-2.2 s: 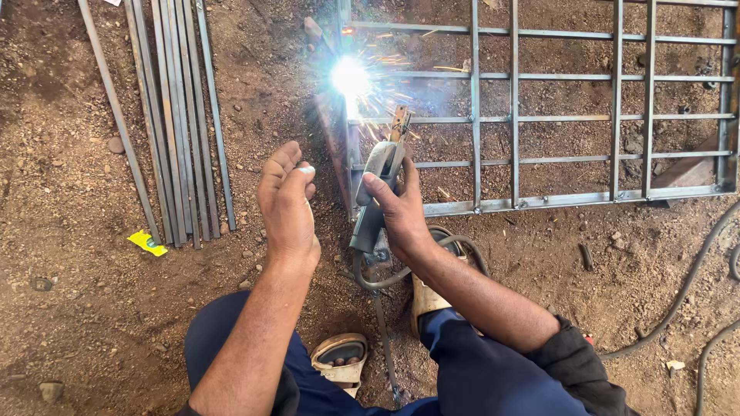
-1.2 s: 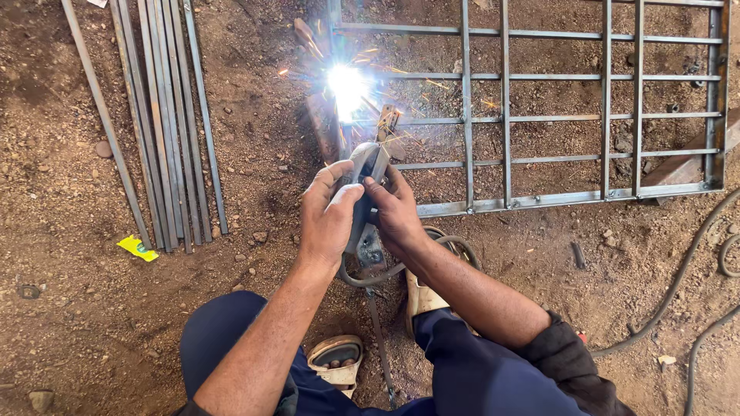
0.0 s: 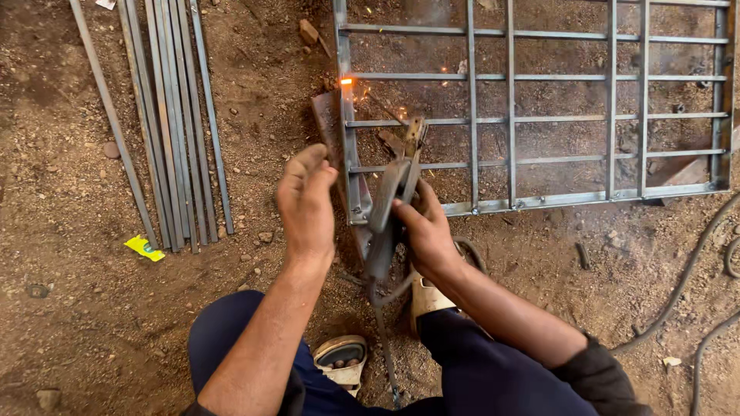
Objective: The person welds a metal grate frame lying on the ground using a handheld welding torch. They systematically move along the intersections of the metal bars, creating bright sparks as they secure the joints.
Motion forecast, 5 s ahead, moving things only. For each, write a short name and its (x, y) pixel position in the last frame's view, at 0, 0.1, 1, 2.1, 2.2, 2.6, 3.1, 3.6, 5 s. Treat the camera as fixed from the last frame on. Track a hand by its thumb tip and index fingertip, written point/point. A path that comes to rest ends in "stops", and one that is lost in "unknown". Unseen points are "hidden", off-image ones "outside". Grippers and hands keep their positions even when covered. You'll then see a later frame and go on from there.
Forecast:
gray welding torch (electrode holder) with cable: (393, 202) (397, 228) (373, 228) (374, 226) (374, 225) (370, 224) (368, 223) (505, 209) (444, 190)
left hand: (328, 173)/(330, 156) (297, 167)/(292, 148) (295, 167)/(289, 145) (298, 166)/(289, 143) (300, 167)/(289, 145) (300, 167)/(291, 145) (302, 166)/(296, 144) (434, 197)/(427, 163) (496, 356)/(501, 320)
right hand: (398, 206)/(405, 180) (398, 231)/(403, 202) (372, 231)/(375, 204) (372, 228)/(375, 201) (373, 229)/(375, 201) (371, 228)/(374, 201) (369, 223)/(369, 204) (511, 213)/(513, 196) (470, 192)/(435, 183)

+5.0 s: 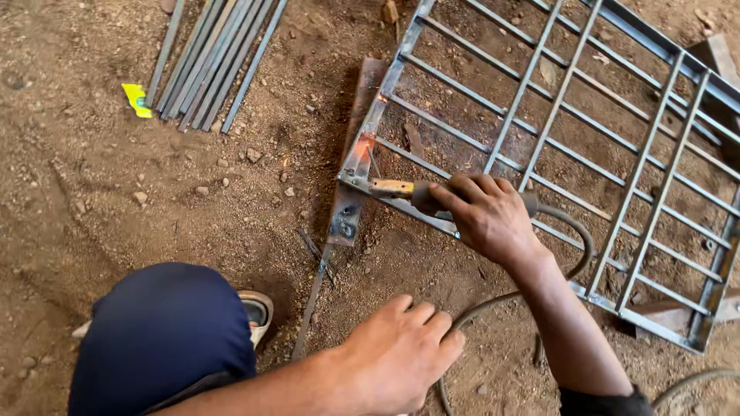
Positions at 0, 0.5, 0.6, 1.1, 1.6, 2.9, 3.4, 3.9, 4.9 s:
gray welding torch (electrode holder) with cable: (437, 198) (432, 182) (430, 182) (430, 181) (429, 181) (444, 188) (547, 186) (580, 200) (626, 170)
left hand: (425, 375)/(445, 338) (438, 393)/(448, 346) (436, 383)/(444, 349) (426, 379)/(440, 343) (420, 380)/(436, 342) (430, 393)/(444, 338) (477, 389)/(492, 364) outside (471, 358)/(467, 350)
right hand: (460, 210)/(432, 186) (452, 193)/(430, 170) (451, 193)/(433, 168) (448, 189)/(437, 166) (448, 190)/(435, 166) (459, 199)/(455, 173) (549, 211)/(567, 180) (583, 221)/(597, 197) (598, 211)/(608, 195)

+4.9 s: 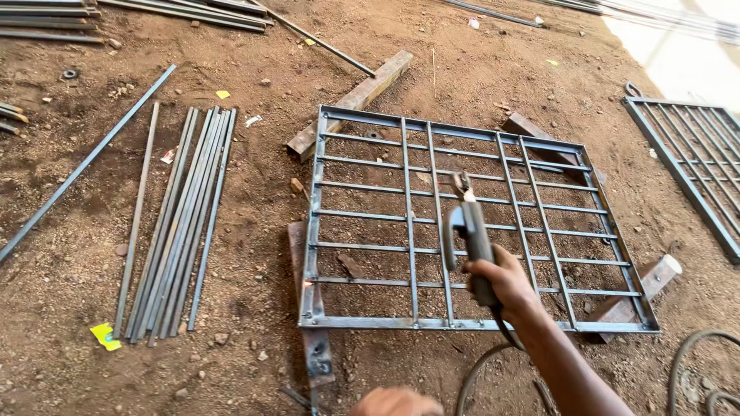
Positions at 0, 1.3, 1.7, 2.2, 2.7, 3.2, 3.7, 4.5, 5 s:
gray welding torch (electrode holder) with cable: (472, 233) (420, 127) (418, 123) (420, 143) (421, 150) (413, 145) stops
left hand: outside (238, 297)/(248, 291) (265, 283)/(276, 274) (253, 318)/(264, 306) (227, 346)/(240, 328) (218, 345)/(234, 325) (184, 368)/(205, 351) (204, 364)/(198, 329) (217, 363)/(215, 332)
right hand: (471, 268)/(475, 253) (426, 145)/(449, 126) (425, 140)/(434, 131) (428, 158)/(438, 145) (425, 158)/(435, 145) (423, 161)/(431, 148) stops

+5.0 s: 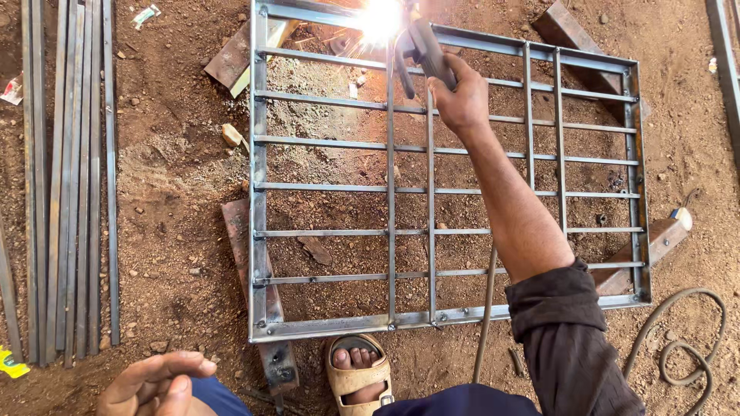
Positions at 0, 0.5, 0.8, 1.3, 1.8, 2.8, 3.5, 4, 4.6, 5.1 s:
gray welding torch (electrode holder) with cable: (423, 50) (430, 42) (430, 45) (429, 51) (475, 52) (464, 63) (465, 55) (459, 63) stops
left hand: (177, 380)/(166, 353) (189, 377)/(173, 354) (191, 381)/(176, 357) (193, 379)/(179, 355) (190, 379)/(178, 357) (195, 386)/(183, 365) (201, 387)/(193, 364) (205, 384)/(194, 359) (207, 383)/(194, 357) (230, 374)/(221, 356)
right hand: (436, 82)/(448, 57) (439, 75)/(455, 51) (437, 77)/(453, 55) (437, 81)/(452, 61) (482, 83)/(501, 61) (471, 90)/(489, 69) stops

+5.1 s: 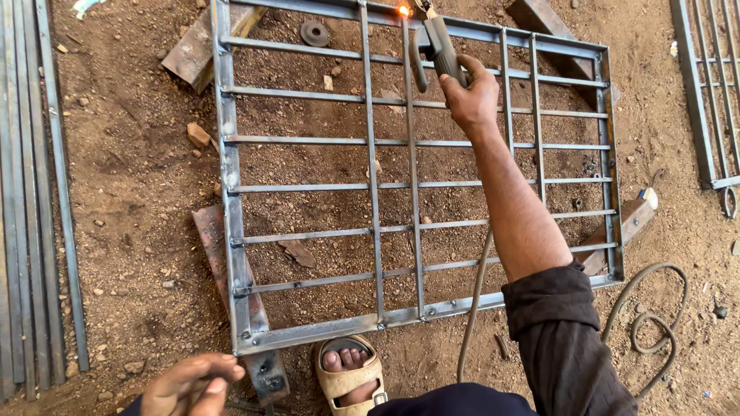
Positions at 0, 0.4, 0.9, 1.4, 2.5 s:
gray welding torch (electrode holder) with cable: (438, 47) (437, 46) (439, 72) (307, 296) (385, 332)
left hand: (216, 384)/(205, 368) (219, 379)/(210, 361) (282, 317)/(297, 293) (291, 356)/(353, 288) (368, 380)/(380, 329)
right hand: (447, 78)/(463, 55) (445, 75)/(459, 55) (449, 105)/(460, 80) (362, 332)/(353, 292) (390, 357)/(381, 352)

